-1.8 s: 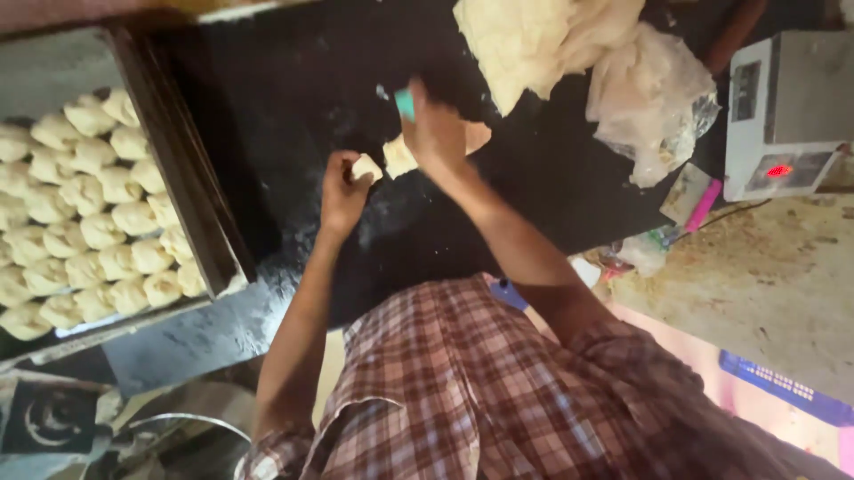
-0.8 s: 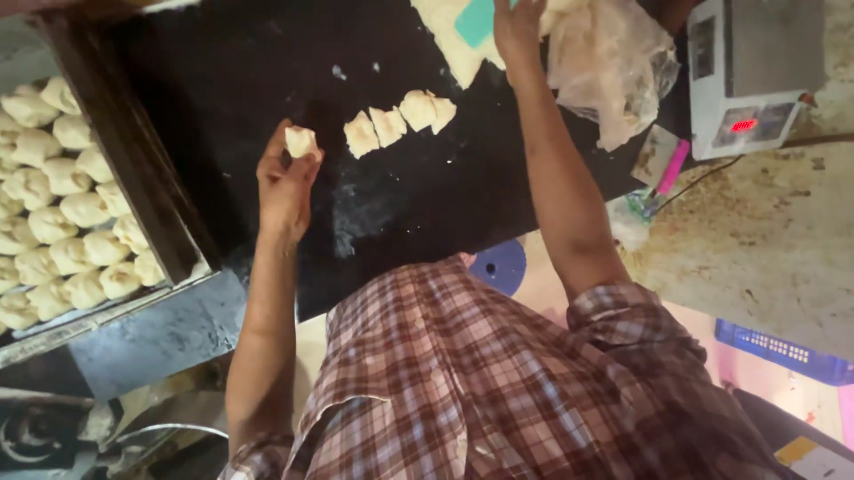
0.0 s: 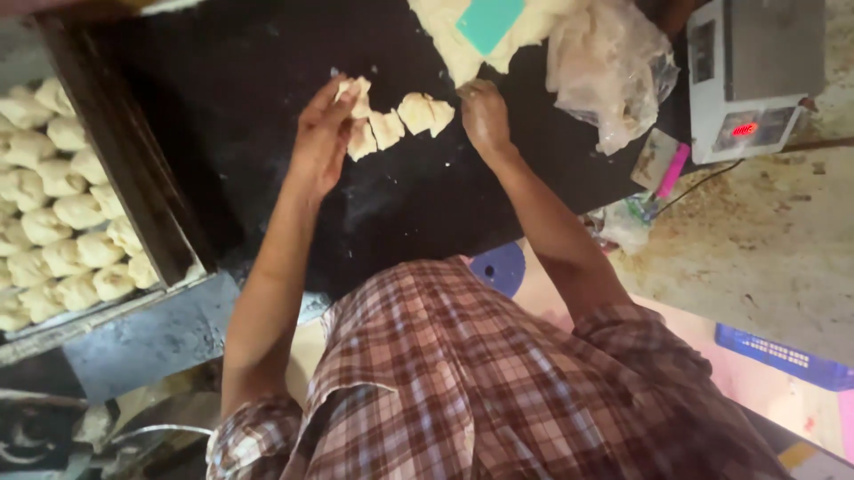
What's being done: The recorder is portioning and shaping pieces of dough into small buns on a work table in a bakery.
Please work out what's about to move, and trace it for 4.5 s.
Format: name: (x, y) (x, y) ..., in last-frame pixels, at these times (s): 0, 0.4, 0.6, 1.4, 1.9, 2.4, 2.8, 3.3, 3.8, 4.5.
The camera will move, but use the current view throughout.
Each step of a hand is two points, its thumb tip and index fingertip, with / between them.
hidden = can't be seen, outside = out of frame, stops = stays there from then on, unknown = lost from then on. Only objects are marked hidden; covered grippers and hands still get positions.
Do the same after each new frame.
small dough piece: (352, 95) (374, 91) (353, 84) (336, 90) hidden hidden hidden hidden hidden hidden
small dough piece: (360, 139) (360, 139) (360, 139) (360, 139) (360, 139) (360, 139) (366, 130) (361, 118) (369, 102) (354, 99)
left hand: (347, 95)/(348, 73) (380, 109)/(369, 57) (355, 94)/(360, 74) (333, 97)/(331, 58) (212, 118)/(227, 110) unknown
right hand: (463, 94)/(455, 86) (376, 94)/(374, 48) (363, 128)/(348, 85) (360, 112)/(338, 87) (402, 87)/(370, 82) (407, 148)/(403, 130) (387, 109)/(374, 91) (475, 98)/(477, 94) (377, 101)/(374, 72) (376, 110)/(365, 95)

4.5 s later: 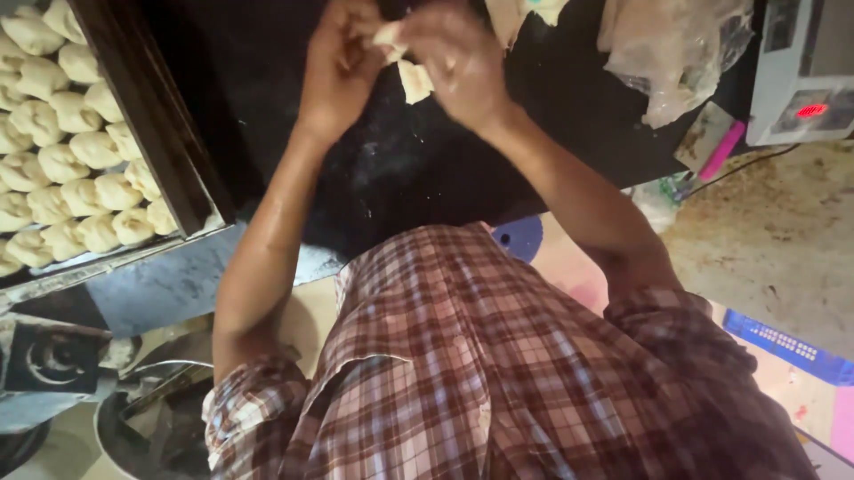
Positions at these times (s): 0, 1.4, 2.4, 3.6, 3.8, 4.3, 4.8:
small dough piece: (390, 37) outside stops
small dough piece: (415, 83) (415, 83) (415, 83) (415, 83) (415, 83) (436, 83) (373, 81)
small dough piece: hidden (426, 73) (388, 55) (372, 114) (309, 89) outside outside
left hand: (383, 54)/(372, 27) (407, 90)/(393, 25) (388, 70)/(382, 42) (375, 124)/(393, 77) (238, 56)/(240, 28) (275, 39)/outside (350, 68)/(371, 66)
right hand: (409, 61)/(400, 43) (439, 56)/(426, 28) (432, 90)/(431, 58) (397, 108)/(386, 74) (431, 94)/(408, 80) (436, 96)/(424, 78) (406, 84)/(398, 72)

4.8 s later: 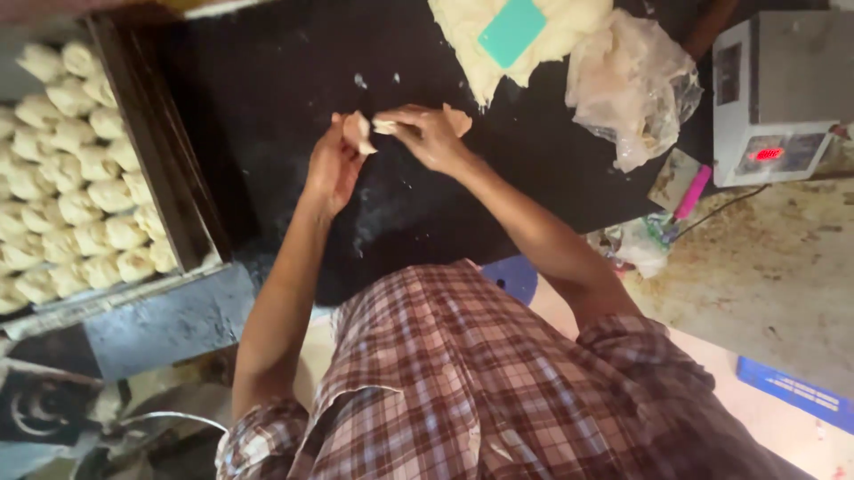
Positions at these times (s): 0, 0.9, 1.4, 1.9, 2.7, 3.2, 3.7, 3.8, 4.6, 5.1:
small dough piece: (356, 132) (372, 140) (358, 128) (358, 143) hidden hidden hidden hidden hidden hidden
small dough piece: (458, 120) (458, 120) (458, 120) (458, 120) (419, 96) (373, 133) (379, 123) (389, 118) (397, 135) (383, 135)
left hand: (338, 119)/(358, 115) (383, 141)/(374, 120) (371, 132)/(366, 120) (365, 140)/(369, 113) unknown
right hand: (391, 130)/(382, 120) (383, 122)/(381, 112) (383, 117)/(374, 96) (377, 151)/(367, 133) (414, 111)/(419, 73) (407, 119)/(419, 90) (400, 139)/(395, 121) (401, 125)/(400, 103) (414, 133)/(403, 116) (406, 146)/(405, 109)

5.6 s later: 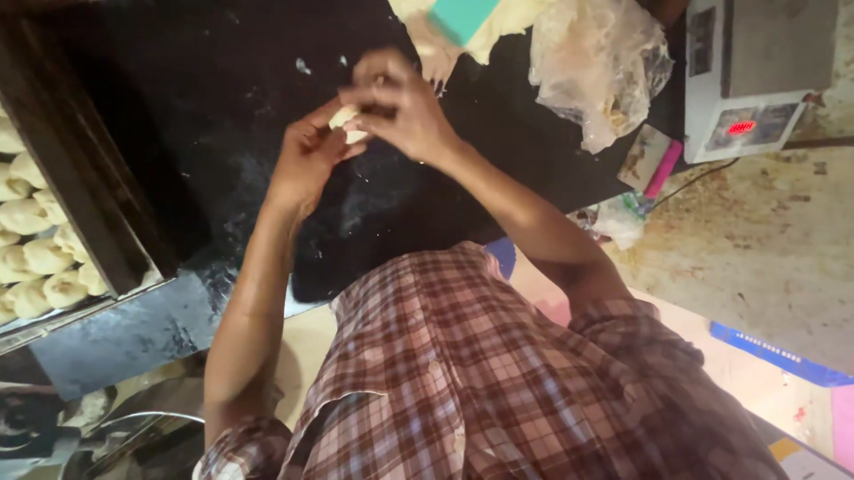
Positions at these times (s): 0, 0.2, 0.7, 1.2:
teal plastic dough scraper: (462, 15) (462, 15) (462, 15) outside
small dough piece: (348, 123) (355, 143) hidden hidden
left hand: (353, 130)/(361, 103) (356, 155)/(363, 122) unknown
right hand: (356, 131)/(348, 96) (371, 140)/(347, 110) (450, 130)/(449, 115) (502, 27)/outside

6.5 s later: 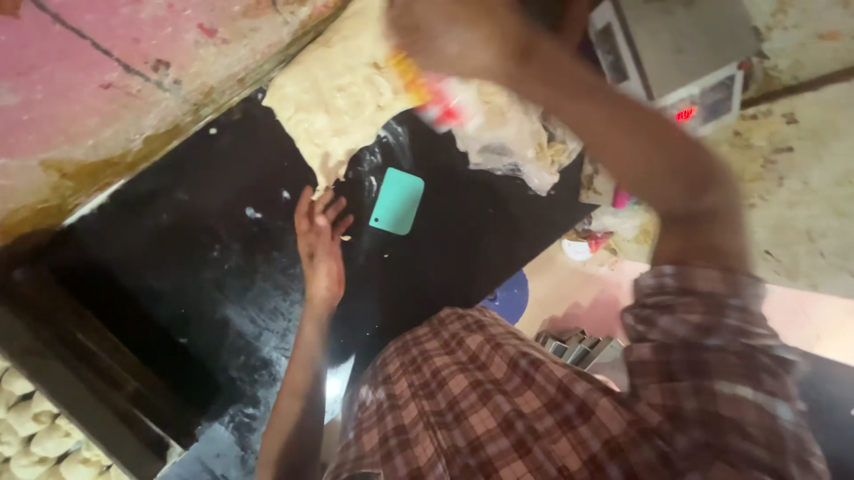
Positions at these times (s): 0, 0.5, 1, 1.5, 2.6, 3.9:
red and white Ruchi Gold oil pouch: (430, 93) (291, 254) (301, 251) (307, 250) (301, 249) (284, 238)
left hand: (324, 216)/(313, 188) (244, 282)/(262, 241) (258, 269)/(263, 251) (281, 261)/(270, 248) (261, 265)/(255, 248) (323, 226)/(325, 207)
right hand: (410, 32)/(417, 34) (290, 203)/(284, 206) (324, 166)/(326, 180) (327, 176)/(332, 188) (335, 177)/(343, 190) (335, 172)/(338, 185)

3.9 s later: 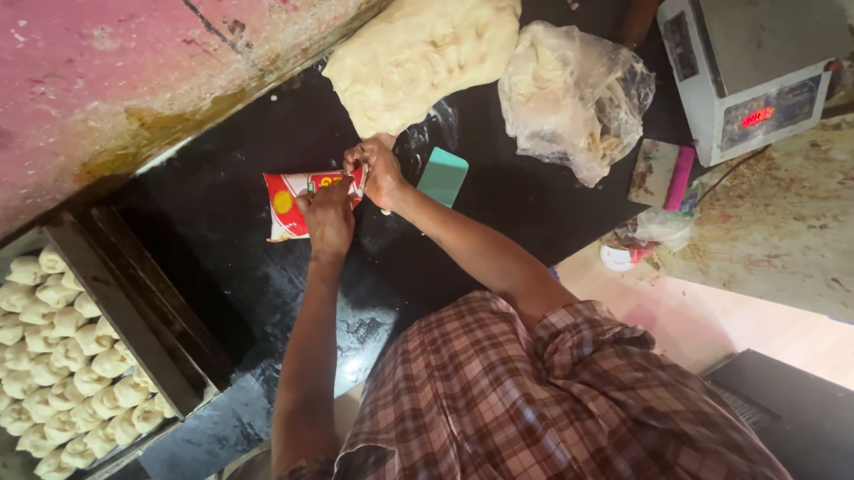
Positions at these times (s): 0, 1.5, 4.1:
red and white Ruchi Gold oil pouch: (307, 203) outside (331, 101)
left hand: (345, 195)/(349, 177) outside (252, 382)/(229, 388)
right hand: (361, 144)/(363, 157) (381, 139)/(382, 149) unknown

